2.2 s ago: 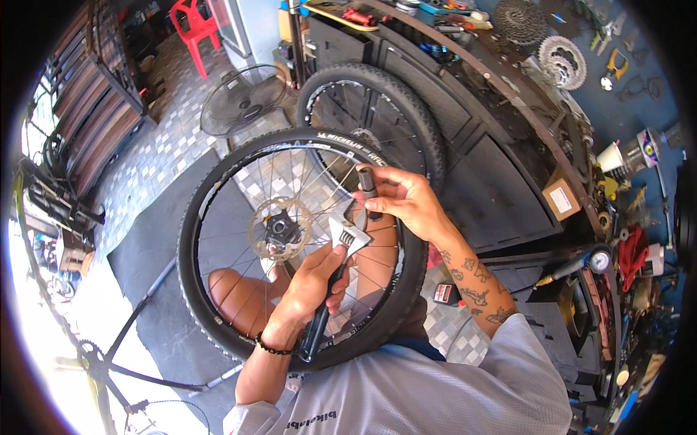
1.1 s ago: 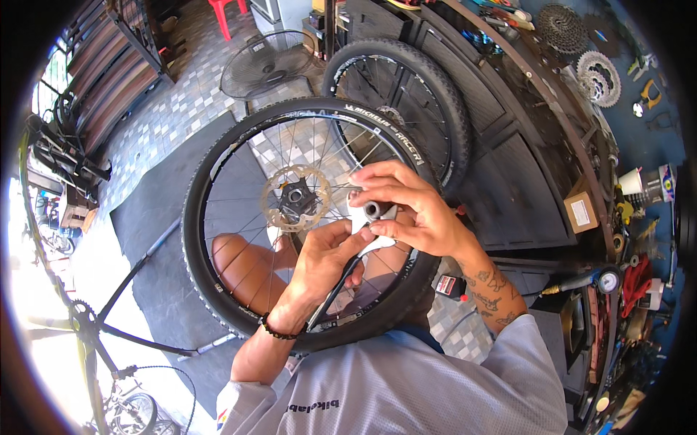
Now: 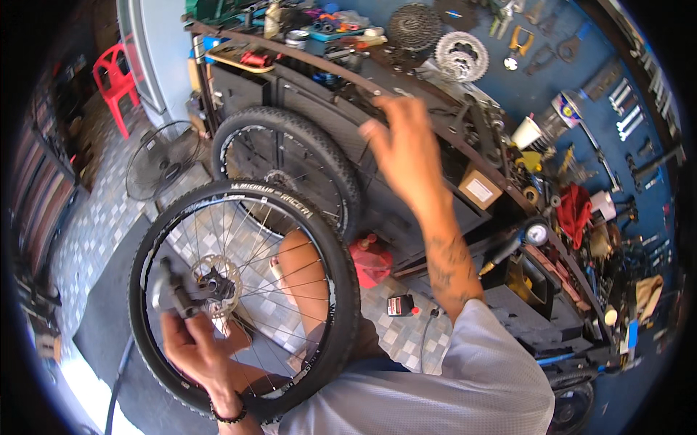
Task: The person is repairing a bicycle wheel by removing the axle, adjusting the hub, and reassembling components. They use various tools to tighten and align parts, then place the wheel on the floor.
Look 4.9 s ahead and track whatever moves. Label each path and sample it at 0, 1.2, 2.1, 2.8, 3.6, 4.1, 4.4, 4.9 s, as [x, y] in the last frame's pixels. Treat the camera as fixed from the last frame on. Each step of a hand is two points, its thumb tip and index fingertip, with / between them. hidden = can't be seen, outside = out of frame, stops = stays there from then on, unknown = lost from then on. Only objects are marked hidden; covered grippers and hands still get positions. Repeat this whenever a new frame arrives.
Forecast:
adjustable wrench with dark handle: [174, 302] [148, 292] [168, 326] [184, 349] [227, 347] [247, 362] [240, 375] [231, 396]
silver combination wrench: hidden [184, 281] [171, 292] [343, 181] [464, 118] stops
dark steel hex hub tool: [178, 288] [134, 282] [123, 286] [142, 314] [212, 309] [231, 340] [242, 356] [259, 379]
left hand: [187, 308]/[193, 308] [122, 286]/[131, 265] [95, 300]/[116, 262] [120, 320]/[137, 289] [188, 301]/[219, 297] [279, 347]/[280, 346] [293, 365]/[288, 358] [275, 386]/[269, 381]
right hand: [369, 133]/[383, 111] [254, 302]/[216, 272] [228, 310]/[191, 289] [449, 128]/[457, 120] [244, 328]/[239, 294] [255, 349]/[266, 332] [274, 361]/[281, 347] [370, 53]/[371, 47]

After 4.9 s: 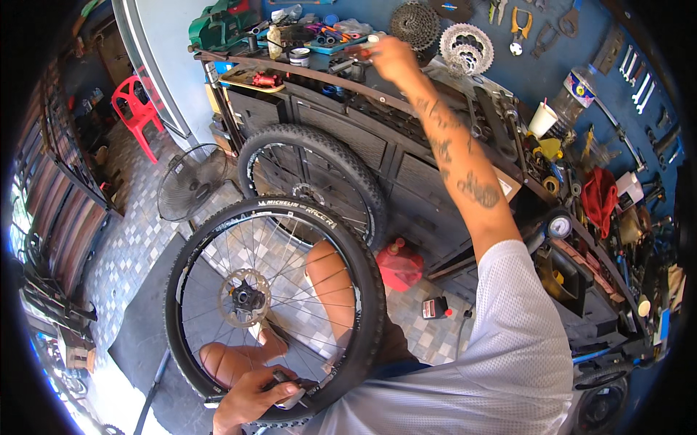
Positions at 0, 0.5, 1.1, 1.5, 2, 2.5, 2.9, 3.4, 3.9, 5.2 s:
Michelin bicycle wheel with disc rotor: [268, 304] [268, 304] [268, 304] [268, 304] [268, 304] [268, 304] [268, 309] [185, 311] [161, 371] [163, 420]
adjustable wrench with dark handle: [256, 396] [249, 383] [157, 376] [280, 252] [450, 104] [442, 109] hidden hidden hidden hidden
dark steel hex hub tool: [283, 381] [257, 372] [314, 237] [357, 250] [399, 271] [404, 269] hidden hidden hidden hidden
left hand: [297, 387]/[294, 383] [246, 368]/[259, 362] [104, 360]/[124, 342] [105, 361]/[110, 333] [454, 115]/[440, 111] [431, 106]/[421, 96] [335, 387]/[311, 350] [181, 376]/[149, 364] [144, 414]/[148, 419] [188, 344]/[182, 338]
right hand: [373, 60]/[373, 54] [348, 76]/[351, 80] [321, 220]/[279, 266] [363, 244]/[346, 261] [396, 274]/[383, 279] [397, 271]/[396, 278] [366, 246]/[368, 247] [249, 208]/[248, 214] [343, 190]/[342, 193] [357, 175]/[367, 152]

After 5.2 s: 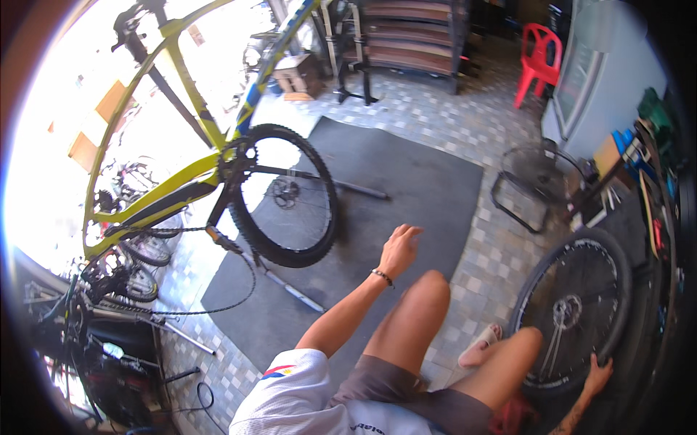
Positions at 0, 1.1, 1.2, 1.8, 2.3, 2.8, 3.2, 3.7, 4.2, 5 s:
knobby-tire bicycle wheel: [568, 311] [445, 221] [429, 209] [378, 202] [322, 203] [302, 206] [299, 210] [299, 210] [299, 210] hidden
dark steel hex hub tool: hidden [575, 378] [571, 376] [556, 399] [542, 417] [534, 415] hidden hidden hidden hidden
left hand: [414, 240]/[419, 231] [436, 219]/[429, 193] [422, 207]/[419, 180] [361, 176]/[320, 156] [286, 199]/[263, 190] [251, 196]/[234, 186] [275, 205]/[264, 192] [355, 378]/[352, 378] [392, 364]/[386, 365] [541, 255]/[531, 254]
right hand: [594, 355]/[610, 354] [575, 365]/[582, 360] [571, 364]/[578, 360] [557, 389]/[564, 386] [542, 409]/[549, 408] [535, 408]/[540, 409] [477, 421]/[479, 423] [439, 430]/[436, 432] [452, 411]/[444, 414] [492, 422]/[482, 419]

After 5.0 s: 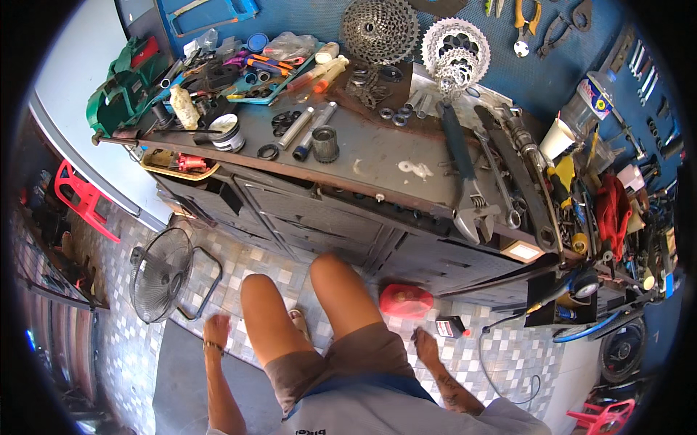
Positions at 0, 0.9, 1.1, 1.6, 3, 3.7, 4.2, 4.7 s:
dark steel hex hub tool: hidden [393, 310] [385, 298] [436, 236] [425, 156] [362, 115] [357, 110] [335, 98]
splined freehub body: [325, 145] [335, 160] [343, 174] [362, 197] [367, 167] [360, 159] [360, 159] [350, 135]
left hand: [230, 318]/[231, 326] [350, 179]/[348, 149] [352, 193]/[352, 165] [354, 227]/[369, 183] [375, 190]/[366, 149] [363, 137]/[353, 126] [360, 132]/[353, 121] [343, 116]/[333, 105]
right hand: [416, 330]/[413, 338] [391, 314]/[388, 307] [380, 306]/[380, 287] [438, 257]/[447, 229] [418, 172]/[402, 142] [364, 117]/[377, 100] [363, 110]/[366, 91] [348, 163]/[362, 131]

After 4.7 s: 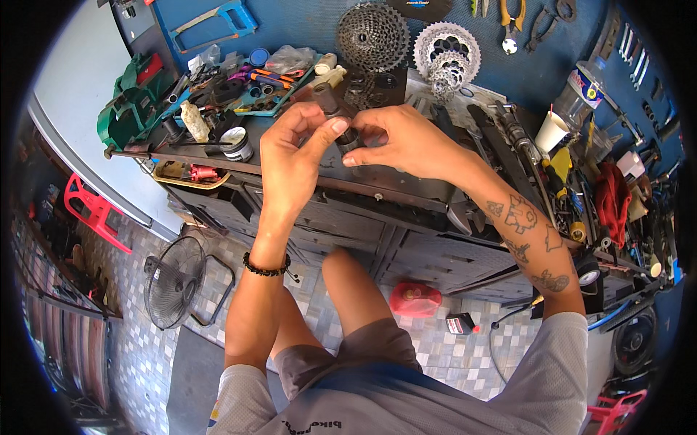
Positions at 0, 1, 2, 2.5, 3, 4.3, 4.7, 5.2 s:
dark steel hex hub tool: [332, 109] [361, 122] [363, 127] stops
splined freehub body: [348, 141] [362, 164] [363, 167] stops
left hand: [341, 124]/[332, 115] [361, 141]/[352, 130] [364, 146]/[355, 134] [364, 149]/[356, 135] [363, 142]/[349, 134] [366, 148]/[353, 136] stops
right hand: [348, 167]/[360, 137] [365, 179]/[377, 157] [366, 179]/[373, 155] [365, 180]/[378, 158] [365, 180]/[378, 158] [355, 126]/[353, 108] stops

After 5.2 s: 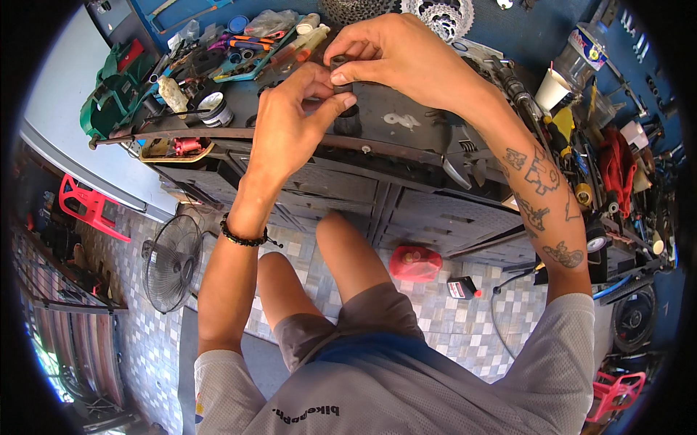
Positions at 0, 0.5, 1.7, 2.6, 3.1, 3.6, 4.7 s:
dark steel hex hub tool: [342, 78] [342, 78] [347, 80] [347, 89] [342, 83] [342, 86] [327, 71]
splined freehub body: [347, 122] [347, 122] [348, 120] [347, 120] [345, 117] [346, 122] [337, 111]
left hand: [348, 100]/[334, 84] [350, 100]/[336, 86] [355, 127]/[340, 105] [355, 129]/[339, 106] [354, 117]/[340, 98] [349, 101]/[338, 93] [337, 68]/[328, 69]
right hand: [339, 72]/[333, 55] [336, 78]/[340, 57] [340, 86]/[333, 66] [335, 95]/[343, 76] [331, 93]/[348, 79] [325, 91]/[351, 74] [333, 134]/[367, 114]

